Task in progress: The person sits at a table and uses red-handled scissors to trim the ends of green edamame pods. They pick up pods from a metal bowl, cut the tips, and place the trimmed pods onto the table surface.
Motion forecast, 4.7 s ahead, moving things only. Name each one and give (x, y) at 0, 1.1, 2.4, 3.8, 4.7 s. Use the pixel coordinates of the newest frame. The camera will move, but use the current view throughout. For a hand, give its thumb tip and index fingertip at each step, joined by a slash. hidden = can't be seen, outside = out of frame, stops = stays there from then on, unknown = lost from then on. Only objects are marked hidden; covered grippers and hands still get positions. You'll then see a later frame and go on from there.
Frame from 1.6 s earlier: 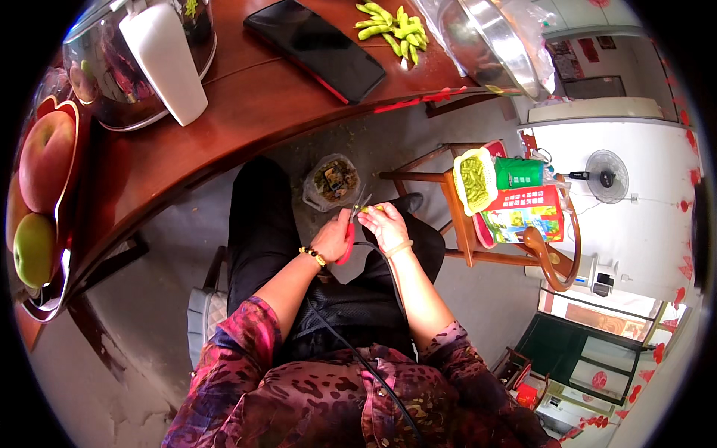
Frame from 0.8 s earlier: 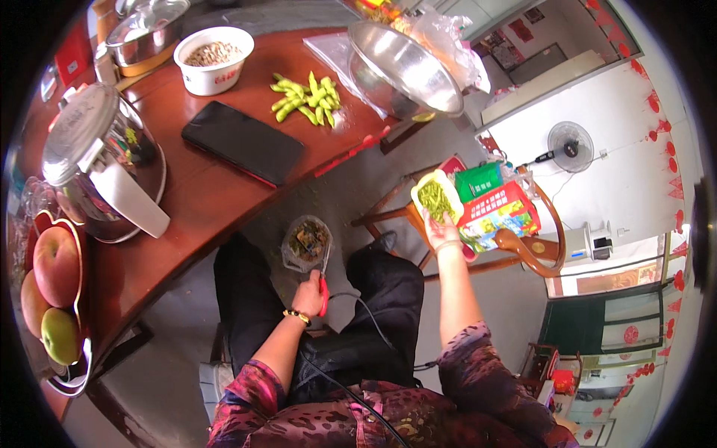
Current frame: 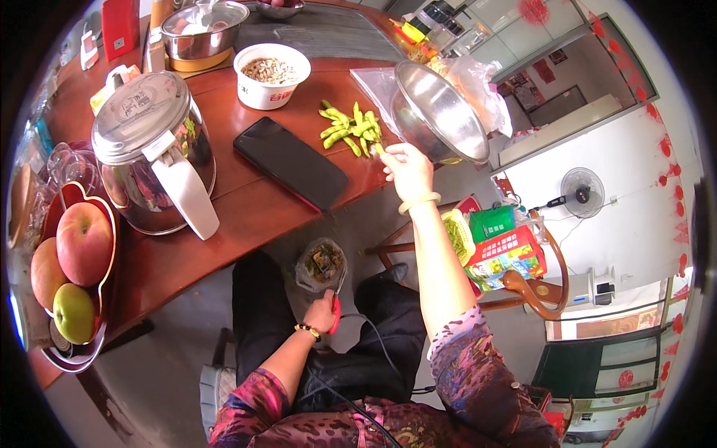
green edamame pod: (379, 149) (354, 292) (356, 292) (352, 290) hidden
right hand: (384, 156)/(388, 152) (357, 286)/(354, 284) (353, 295)/(351, 291) (355, 291)/(356, 291) (447, 233)/(440, 229)

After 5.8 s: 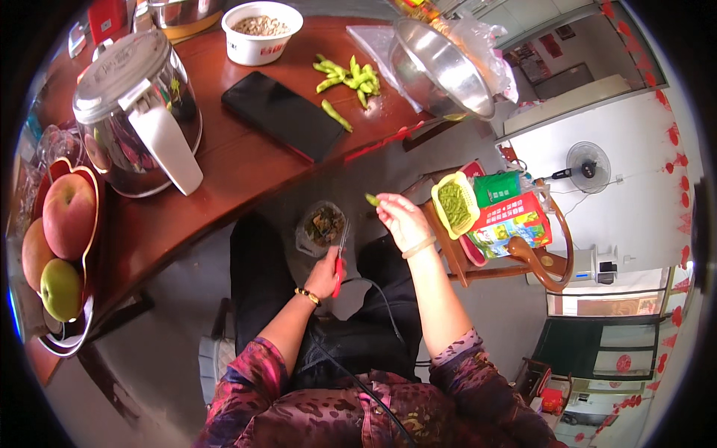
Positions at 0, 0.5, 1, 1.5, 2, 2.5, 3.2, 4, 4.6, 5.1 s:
green edamame pod: (373, 200) (351, 251) (349, 248) (359, 247) (357, 253) (356, 253) (399, 231) hidden hidden hidden
long green edamame pod: (336, 115) (336, 115) (336, 115) (336, 115) (336, 115) (336, 115) (336, 115) (338, 112) (386, 182) (358, 251)
right hand: (386, 202)/(383, 196) (358, 247)/(356, 247) (356, 244)/(357, 242) (356, 250)/(353, 245) (354, 258)/(353, 252) (354, 258)/(352, 253) (406, 235)/(404, 232) (355, 125)/(348, 108) (397, 198)/(387, 193) (364, 256)/(359, 250)

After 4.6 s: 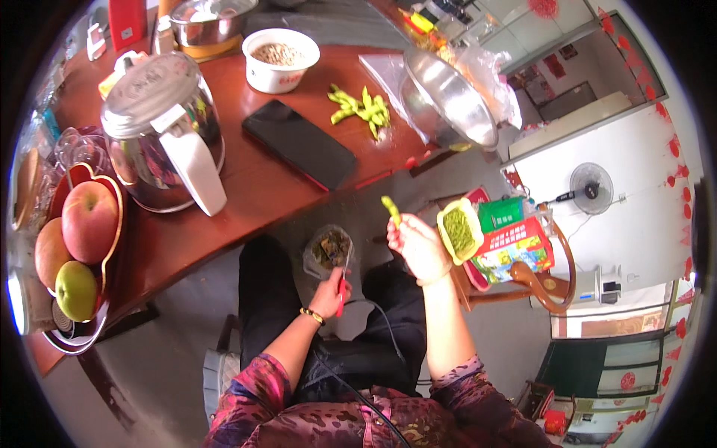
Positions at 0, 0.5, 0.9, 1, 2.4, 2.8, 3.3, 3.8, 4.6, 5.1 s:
long green edamame pod: (392, 211) (363, 274) (359, 284) (360, 286) (351, 274) (354, 271) (368, 270) (452, 226) hidden hidden
green edamame pod: (373, 130) (373, 130) (373, 130) (373, 130) (373, 130) (373, 130) (373, 130) (373, 130) (402, 175) (370, 269)
left hand: (347, 292)/(348, 273) (348, 298)/(348, 281) (348, 295)/(348, 278) (347, 295)/(348, 278) (346, 294)/(345, 276) (345, 294)/(342, 283) (346, 300)/(344, 286) (340, 296)/(335, 284) (345, 293)/(342, 281) (349, 299)/(350, 278)
right hand: (402, 224)/(393, 220) (369, 279)/(365, 273) (362, 280)/(359, 276) (362, 279)/(359, 276) (361, 273)/(358, 273) (363, 270)/(364, 271) (369, 269)/(372, 269) (457, 227)/(450, 224) (408, 183)/(405, 184) (375, 274)/(372, 267)

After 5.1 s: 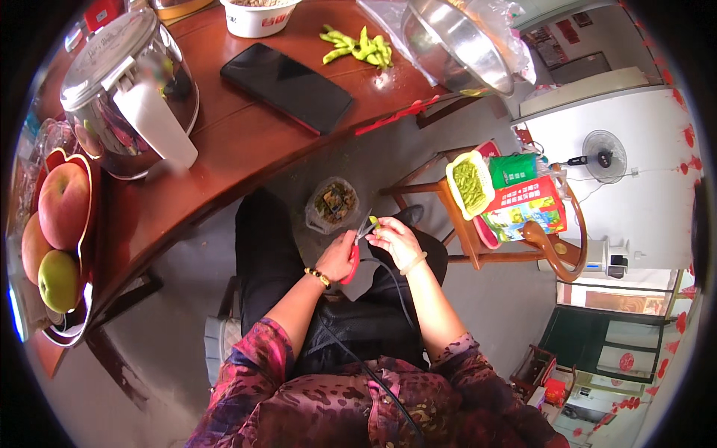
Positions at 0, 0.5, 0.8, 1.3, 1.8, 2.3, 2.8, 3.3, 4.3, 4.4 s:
green edamame pod: (375, 223) (368, 230) (365, 231) (370, 226) (368, 218) (355, 224) (367, 222) (363, 226) stops
right hand: (381, 228)/(377, 220) (370, 231)/(368, 228) (369, 233)/(368, 233) (370, 229)/(370, 227) (377, 215)/(375, 216) (364, 224)/(364, 226) (369, 221)/(372, 222) (374, 223)/(371, 219) (367, 225)/(367, 222) (367, 225)/(367, 222)

